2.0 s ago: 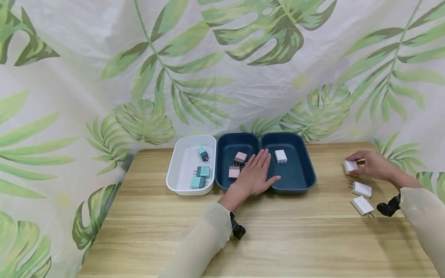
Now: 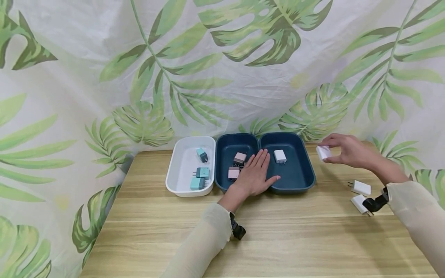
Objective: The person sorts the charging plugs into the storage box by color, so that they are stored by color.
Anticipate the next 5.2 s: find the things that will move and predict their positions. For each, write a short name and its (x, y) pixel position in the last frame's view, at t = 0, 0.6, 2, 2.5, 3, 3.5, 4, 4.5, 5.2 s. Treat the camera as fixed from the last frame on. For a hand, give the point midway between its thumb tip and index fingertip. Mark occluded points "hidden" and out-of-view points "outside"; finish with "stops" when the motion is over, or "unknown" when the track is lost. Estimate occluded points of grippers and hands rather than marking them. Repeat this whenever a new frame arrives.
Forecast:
white charging plug: (323, 153) (311, 152) (294, 151) (292, 151) (292, 156) stops
right hand: (311, 154) (298, 154) (283, 152) (281, 152) (281, 152) (283, 151) (290, 152) (301, 156) (316, 171)

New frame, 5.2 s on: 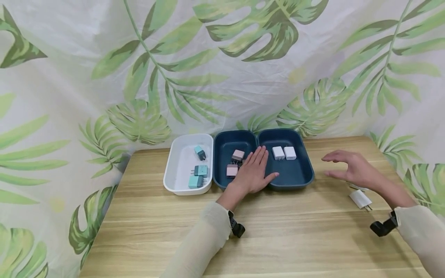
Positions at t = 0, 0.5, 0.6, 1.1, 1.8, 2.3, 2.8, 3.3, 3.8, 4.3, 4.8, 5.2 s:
white charging plug: (360, 199) (360, 199) (360, 199) (360, 199) (359, 200) (361, 200) (361, 203) (361, 203) (360, 203) (355, 200) (349, 191) (343, 184)
right hand: (315, 167) (322, 177) (324, 179) (336, 187) (345, 194) (345, 197) (348, 201) (348, 201) (347, 201) (343, 199) (336, 193) (331, 186)

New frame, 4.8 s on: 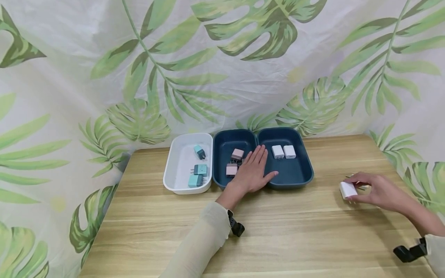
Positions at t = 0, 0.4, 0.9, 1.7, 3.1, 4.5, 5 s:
white charging plug: (348, 190) (342, 182) (332, 175) (313, 167) (286, 162) (277, 166) (278, 167)
right hand: (335, 192) (330, 185) (321, 177) (302, 168) (275, 162) stops

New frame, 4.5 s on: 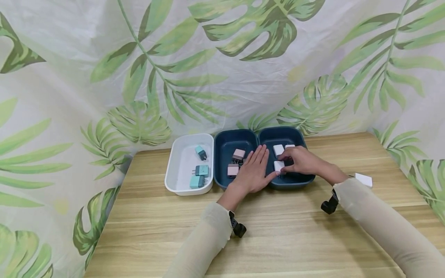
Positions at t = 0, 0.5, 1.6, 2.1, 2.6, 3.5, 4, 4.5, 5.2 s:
right hand: (271, 164) (274, 164) (306, 161) (323, 165) (340, 172) (350, 180) (349, 181) (349, 180) (344, 178)

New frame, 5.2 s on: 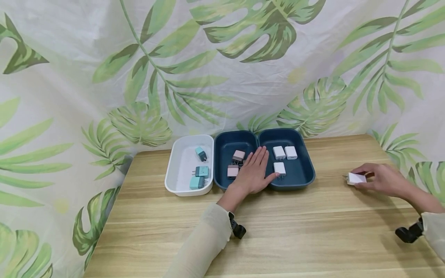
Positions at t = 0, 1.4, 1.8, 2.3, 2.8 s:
white charging plug: (357, 178) (344, 168) (335, 167) (323, 166) (312, 163)
right hand: (343, 180) (331, 169) (321, 169) (309, 168) (299, 164)

